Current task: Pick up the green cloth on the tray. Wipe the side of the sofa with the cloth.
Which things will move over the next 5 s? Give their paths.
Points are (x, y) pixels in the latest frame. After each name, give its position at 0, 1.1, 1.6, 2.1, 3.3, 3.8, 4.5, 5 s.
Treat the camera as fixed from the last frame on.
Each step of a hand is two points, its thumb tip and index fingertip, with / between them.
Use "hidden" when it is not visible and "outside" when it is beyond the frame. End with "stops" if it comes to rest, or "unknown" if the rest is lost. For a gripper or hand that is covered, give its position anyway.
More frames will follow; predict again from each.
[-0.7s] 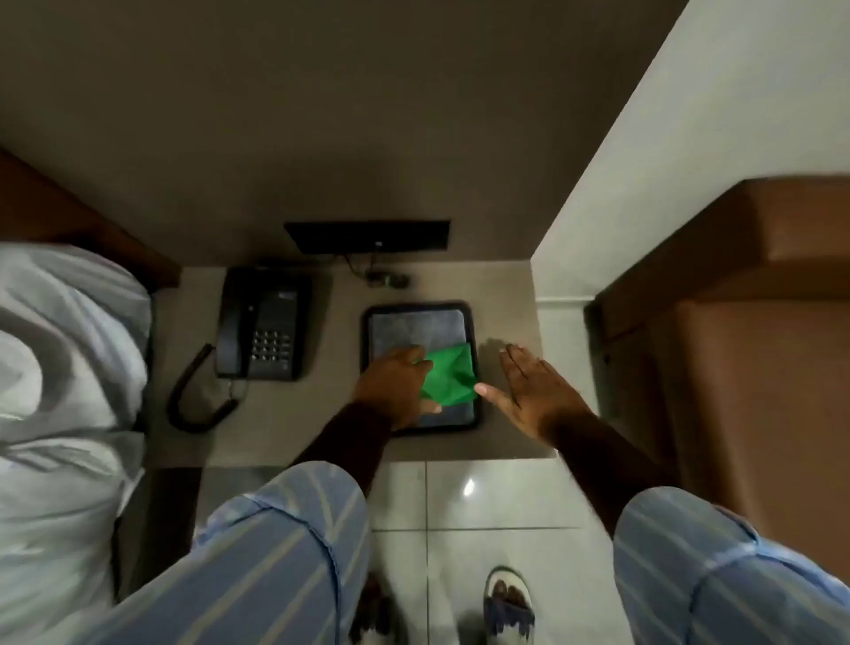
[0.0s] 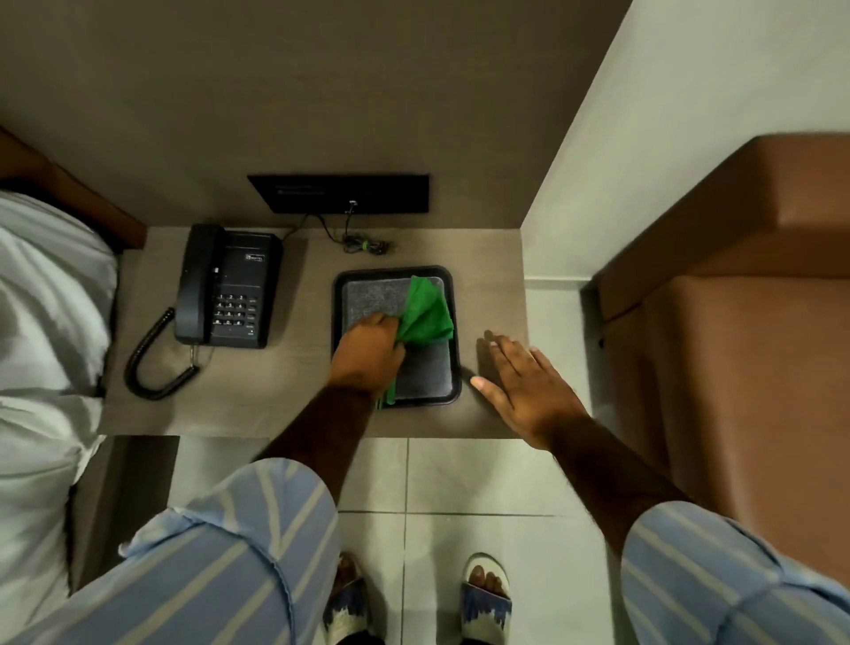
green cloth: (418, 319) outside outside (654, 631) outside outside outside outside
left hand: (400, 341)/(394, 327) outside outside outside/(658, 643) outside outside outside outside
right hand: (484, 374)/(493, 340) outside outside outside stops

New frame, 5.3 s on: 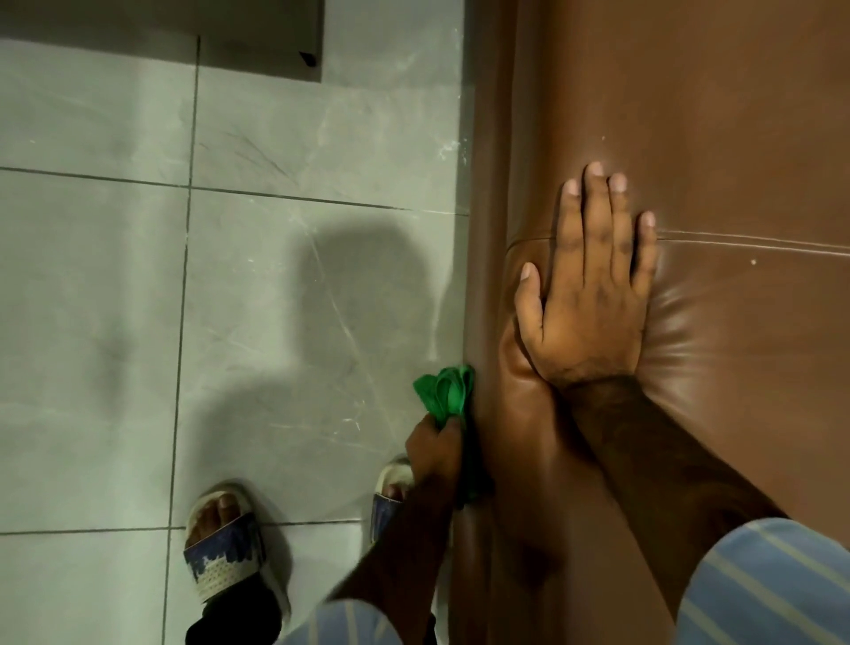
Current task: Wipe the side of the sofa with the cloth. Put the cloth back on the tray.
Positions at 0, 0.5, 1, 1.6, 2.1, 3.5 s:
green cloth: (449, 407) (463, 291) (463, 254) (469, 251) (451, 314) outside
left hand: (456, 424)/(460, 428) (479, 323)/(482, 318) (474, 290)/(471, 282) (476, 289)/(477, 286) (457, 327)/(455, 338) outside
right hand: (536, 261)/(591, 177) (536, 261)/(592, 176) (536, 262)/(590, 179) (537, 262)/(591, 176) (537, 263)/(592, 179) outside

